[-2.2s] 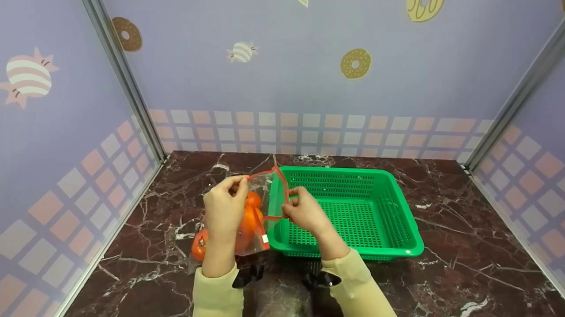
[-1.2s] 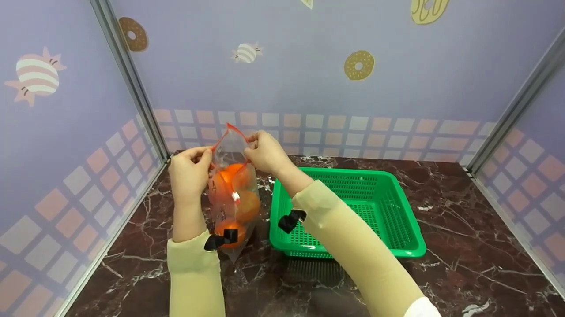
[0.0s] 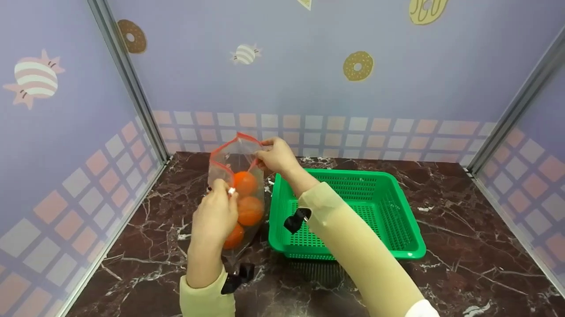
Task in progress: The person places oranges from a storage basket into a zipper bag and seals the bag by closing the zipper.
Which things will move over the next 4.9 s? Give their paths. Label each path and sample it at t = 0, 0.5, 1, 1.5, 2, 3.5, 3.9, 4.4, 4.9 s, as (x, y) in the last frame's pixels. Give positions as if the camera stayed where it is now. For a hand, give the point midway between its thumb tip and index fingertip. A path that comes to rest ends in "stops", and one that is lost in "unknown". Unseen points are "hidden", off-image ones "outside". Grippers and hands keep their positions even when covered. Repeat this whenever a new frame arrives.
clear zipper bag of oranges: (238, 195) (222, 199) (216, 196) (222, 200) (222, 203) stops
left hand: (229, 189) (185, 163) (158, 158) (158, 172) (169, 172) (182, 170) (180, 170) (178, 170) (174, 172)
right hand: (255, 144) (258, 157) (260, 162) (266, 161) (243, 150) (197, 172) (201, 172) (206, 172) (211, 171)

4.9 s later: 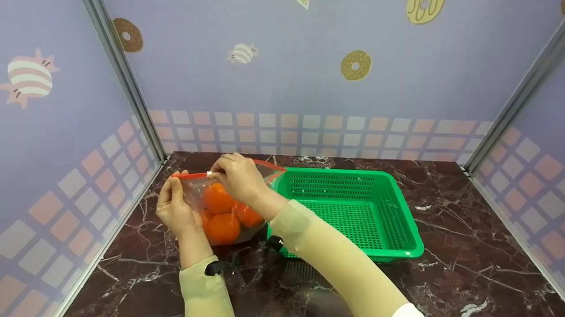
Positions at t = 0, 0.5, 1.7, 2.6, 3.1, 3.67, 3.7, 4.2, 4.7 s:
left hand: (172, 172) (169, 172) (162, 174) (159, 176) (158, 176) (156, 177) (156, 177) (157, 177) (165, 173)
right hand: (209, 171) (216, 168) (234, 165) (249, 161) (255, 159) (265, 156) (266, 156) (268, 156) (225, 205)

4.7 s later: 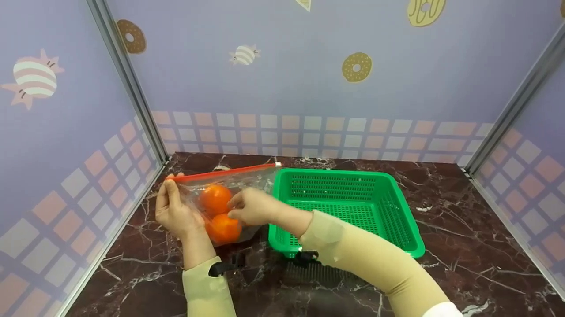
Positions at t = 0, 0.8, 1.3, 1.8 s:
clear zipper bag of oranges: (222, 203) (214, 199) (230, 209) (234, 204)
left hand: (168, 173) (250, 171) (232, 181) (227, 185)
right hand: (227, 205) (225, 193) (241, 178) (249, 177)

